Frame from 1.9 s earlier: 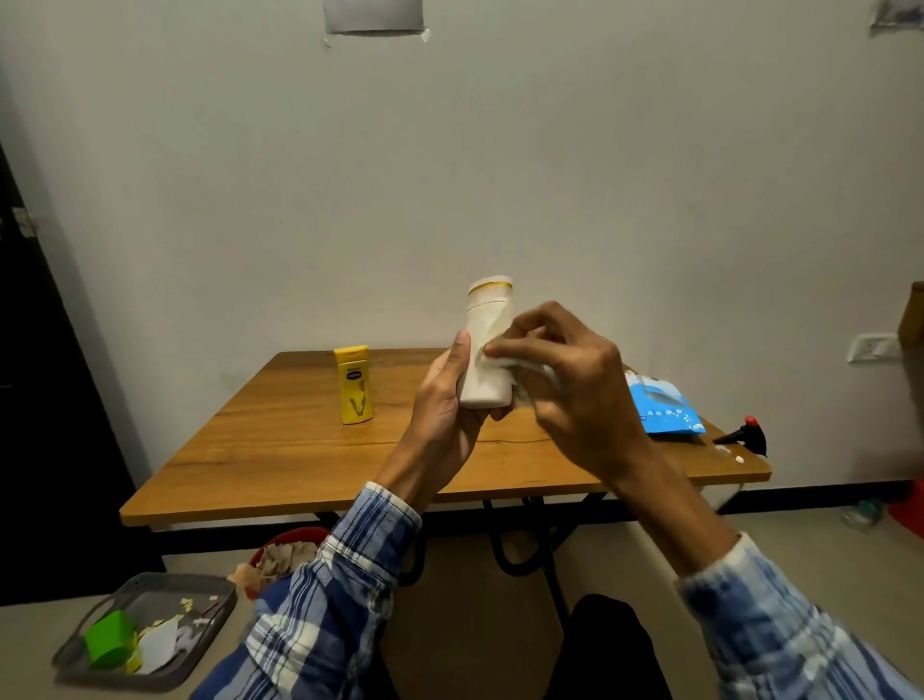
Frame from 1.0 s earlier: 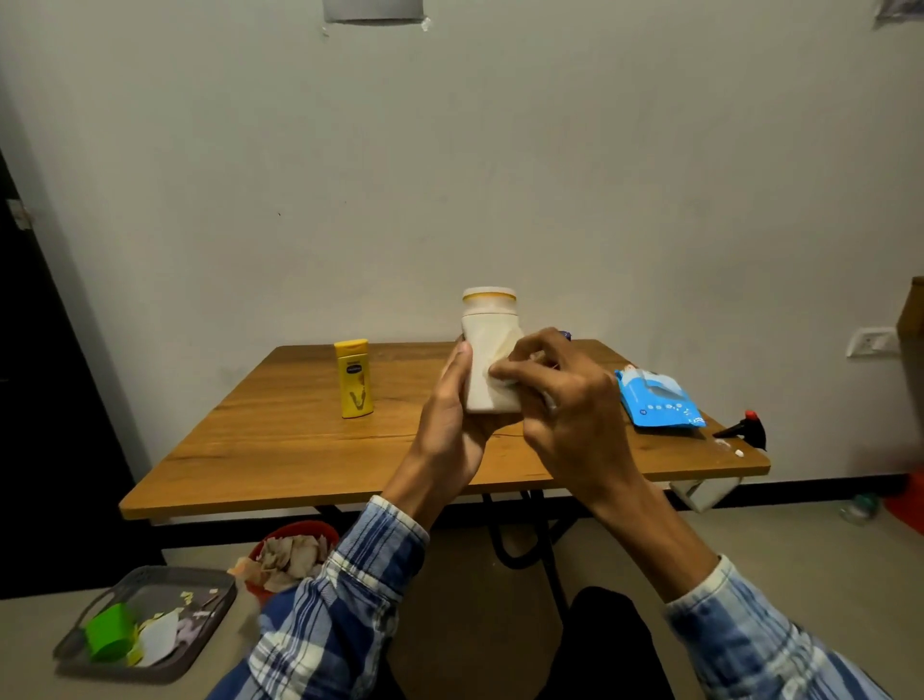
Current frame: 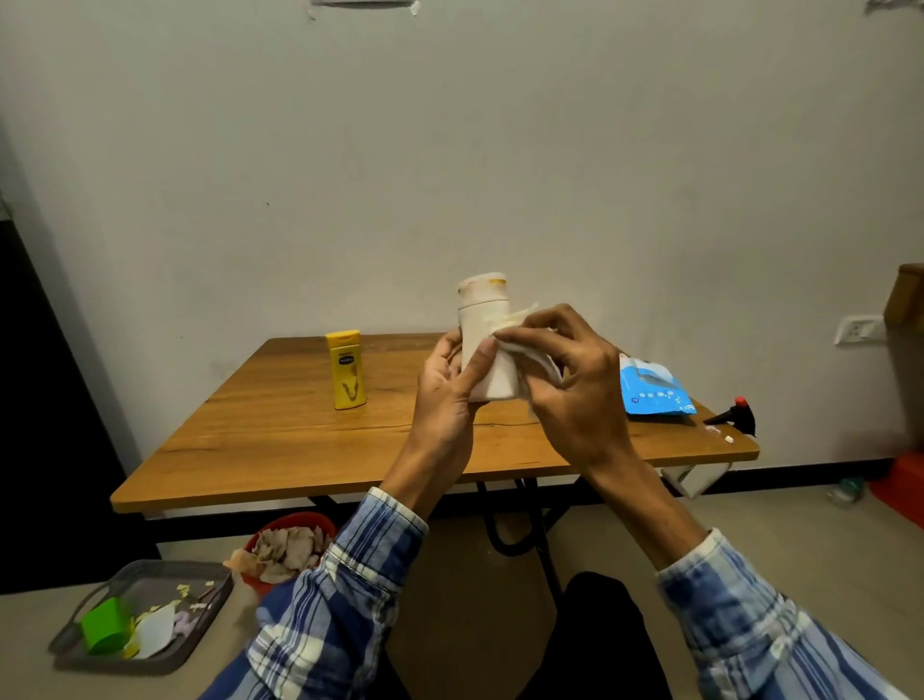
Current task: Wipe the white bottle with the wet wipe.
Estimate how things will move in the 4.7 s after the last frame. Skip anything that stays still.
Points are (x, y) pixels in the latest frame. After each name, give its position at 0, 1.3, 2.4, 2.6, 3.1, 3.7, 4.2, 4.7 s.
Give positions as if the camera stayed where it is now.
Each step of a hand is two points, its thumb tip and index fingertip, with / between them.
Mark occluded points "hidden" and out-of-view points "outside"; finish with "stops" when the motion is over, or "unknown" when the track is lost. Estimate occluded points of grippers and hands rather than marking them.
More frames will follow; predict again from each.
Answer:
white bottle with orange cap band: (488, 338) (504, 346) (503, 344) (493, 356) (483, 357) (476, 362) stops
white wet wipe: (523, 338) (536, 319) (476, 346) (544, 348) (529, 314) (513, 318) (522, 311) (510, 316)
left hand: (488, 344)/(484, 328) (506, 358)/(485, 319) (510, 379)/(489, 322) (502, 373)/(471, 317) (494, 374)/(484, 327) (491, 373)/(489, 334) stops
right hand: (516, 360)/(505, 334) (533, 341)/(524, 314) (482, 372)/(481, 343) (540, 358)/(535, 332) (542, 342)/(538, 302) (524, 363)/(505, 339) (532, 350)/(513, 323) (527, 355)/(505, 329)

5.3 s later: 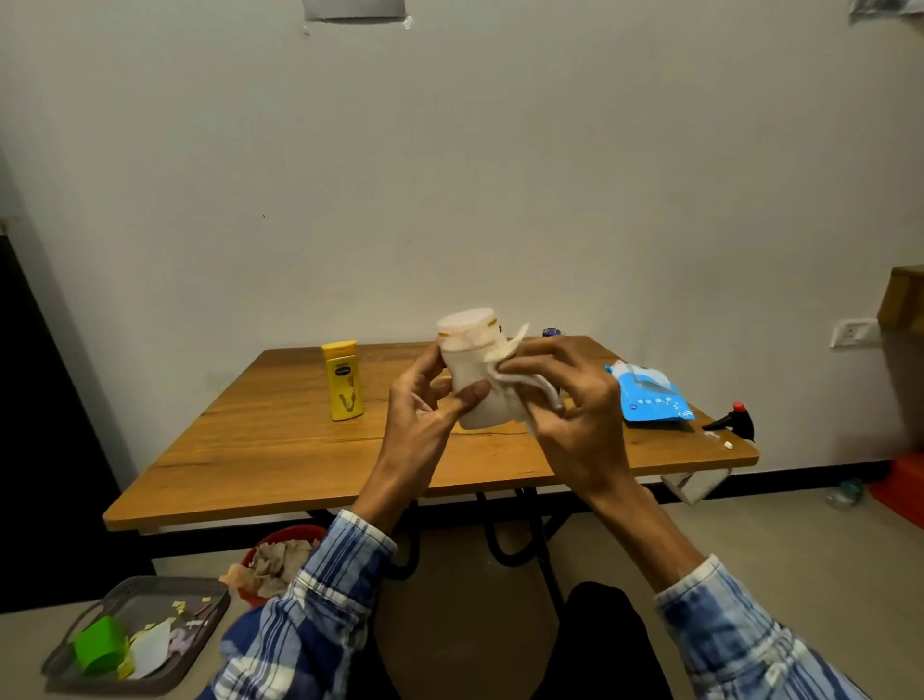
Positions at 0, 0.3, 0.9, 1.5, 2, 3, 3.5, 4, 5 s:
white bottle with orange cap band: (478, 368) (473, 373) (475, 366) (458, 361) (447, 365) (487, 375) (479, 370) (463, 353) (468, 354)
white wet wipe: (515, 367) (490, 363) (478, 345) (467, 410) (487, 395) (491, 330) (489, 358) (490, 387) (447, 388)
left hand: (485, 385)/(467, 334) (485, 377)/(456, 323) (458, 367)/(474, 337) (430, 348)/(474, 351) (416, 344)/(473, 356) (462, 350)/(482, 340) (462, 359)/(461, 347) (469, 363)/(437, 337) (415, 349)/(451, 339)
right hand: (520, 384)/(507, 357) (499, 391)/(482, 364) (485, 377)/(469, 341) (478, 433)/(455, 409) (489, 427)/(473, 392) (507, 360)/(485, 331) (498, 385)/(484, 357) (482, 424)/(468, 397) (456, 415)/(444, 391)

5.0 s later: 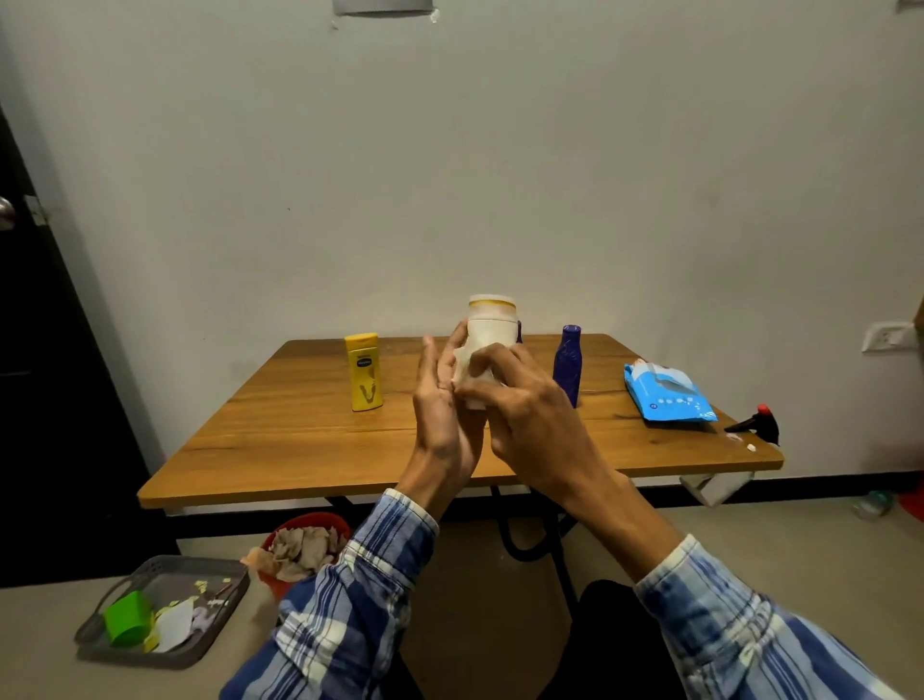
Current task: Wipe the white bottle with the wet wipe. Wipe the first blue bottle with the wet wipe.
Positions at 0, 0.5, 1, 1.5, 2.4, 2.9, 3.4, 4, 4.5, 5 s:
white bottle with orange cap band: (489, 348) (472, 346) (447, 355) (432, 359) (427, 366) stops
white wet wipe: (469, 381) (532, 370) (525, 364) (502, 359) (511, 368) (544, 363) (562, 358) (563, 335) (519, 348) (565, 316)
dark blue bottle: (511, 354) (511, 354) (511, 354) (511, 354) (511, 354) (511, 354) (521, 357) (534, 374) (532, 365) (534, 376)
left hand: (438, 342)/(473, 333) (463, 349)/(458, 335) (446, 360)/(430, 338) (429, 361)/(414, 344) (451, 369)/(406, 329) (510, 364)/(493, 334) (527, 363)/(520, 345) (541, 372)/(540, 346) (536, 378)/(538, 336) (539, 391)/(535, 346)
right hand: (478, 407)/(466, 384) (540, 389)/(523, 378) (528, 379)/(518, 367) (505, 372)/(495, 361) (515, 381)/(507, 369) (549, 376)/(541, 363) (563, 369)/(557, 354) (572, 348)/(564, 323) (530, 391)/(513, 362) (573, 338)/(562, 311)

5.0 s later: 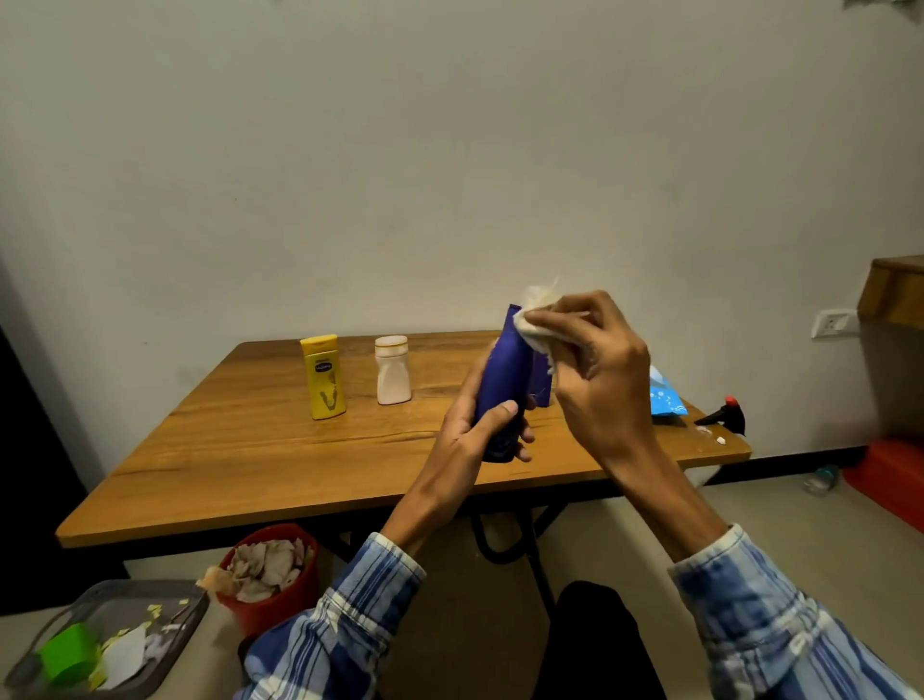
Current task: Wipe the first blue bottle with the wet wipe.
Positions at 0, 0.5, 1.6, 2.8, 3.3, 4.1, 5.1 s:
white wet wipe: (539, 318) (536, 376) (492, 350) (468, 401) (478, 403) (486, 364) (496, 375)
dark blue bottle: (507, 384) (499, 371) (503, 392) (477, 367) (467, 361) (466, 356) (488, 399)
left hand: (513, 400)/(507, 350) (501, 382)/(509, 360) (522, 418)/(500, 355) (454, 372)/(498, 381) (444, 361)/(489, 370) (445, 362)/(479, 358) (511, 421)/(493, 358)
right hand: (548, 341)/(535, 313) (540, 374)/(527, 361) (505, 404)/(489, 371) (470, 459)/(445, 431) (479, 438)/(459, 417) (486, 397)/(476, 373) (505, 409)/(489, 386)

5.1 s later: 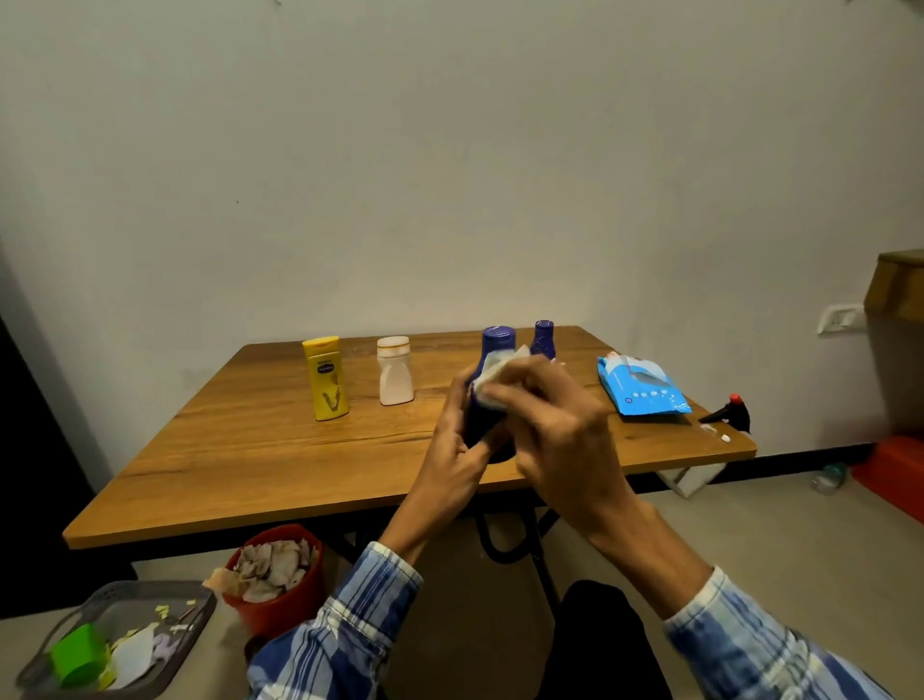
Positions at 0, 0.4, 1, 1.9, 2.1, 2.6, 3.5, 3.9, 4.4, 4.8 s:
white wet wipe: (497, 374) (521, 328) (521, 341) (518, 348) (550, 309) (533, 308) (510, 317) (505, 340) (571, 306) (507, 363)
dark blue bottle: (489, 398) (489, 391) (480, 396) (470, 396) (482, 400) (483, 402) (484, 399) (477, 401) (480, 401) (487, 416)
left hand: (513, 420)/(494, 357) (501, 412)/(493, 357) (484, 419)/(480, 364) (484, 415)/(471, 365) (489, 423)/(482, 369) (495, 423)/(488, 372) (491, 422)/(486, 369) (490, 418)/(484, 366) (498, 421)/(481, 369) (506, 416)/(496, 365)
right hand: (506, 408)/(490, 385) (542, 344)/(521, 320) (550, 379)/(521, 358) (546, 392)/(519, 365) (570, 347)/(556, 309) (562, 348)/(538, 324) (540, 357)/(519, 325) (536, 388)/(515, 353) (590, 337)/(583, 303) (523, 402)/(505, 374)

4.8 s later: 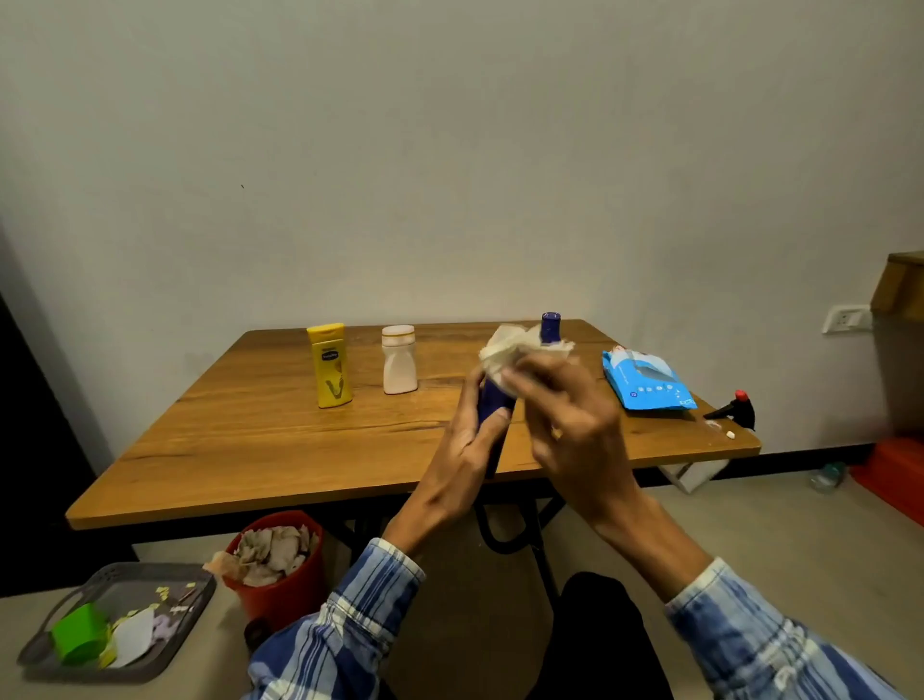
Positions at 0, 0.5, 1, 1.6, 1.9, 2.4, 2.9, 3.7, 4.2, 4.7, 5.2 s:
white wet wipe: (515, 352) (509, 335) (503, 341) (476, 406) (473, 406) (480, 412) (484, 414) (499, 320) (482, 393) (495, 394) (492, 387)
dark blue bottle: (494, 406) (495, 406) (496, 409) (477, 383) (475, 376) (462, 371) (468, 370) (486, 383) (460, 371) (450, 370) (469, 378)
left hand: (513, 406)/(504, 355) (533, 421)/(499, 354) (502, 415)/(504, 368) (445, 379)/(504, 383) (454, 371)/(499, 378) (436, 360)/(485, 363) (441, 360)/(488, 364) (461, 374)/(483, 353) (445, 364)/(464, 357) (432, 360)/(468, 356) (453, 364)/(471, 358)
right hand: (531, 393)/(513, 364) (521, 383)/(504, 355) (517, 388)/(499, 357) (490, 450)/(465, 427) (484, 453)/(461, 433) (493, 455)/(473, 431) (489, 458)/(475, 435) (516, 359)/(495, 335) (494, 438)/(474, 414) (511, 432)/(492, 409) (508, 426)/(486, 400)

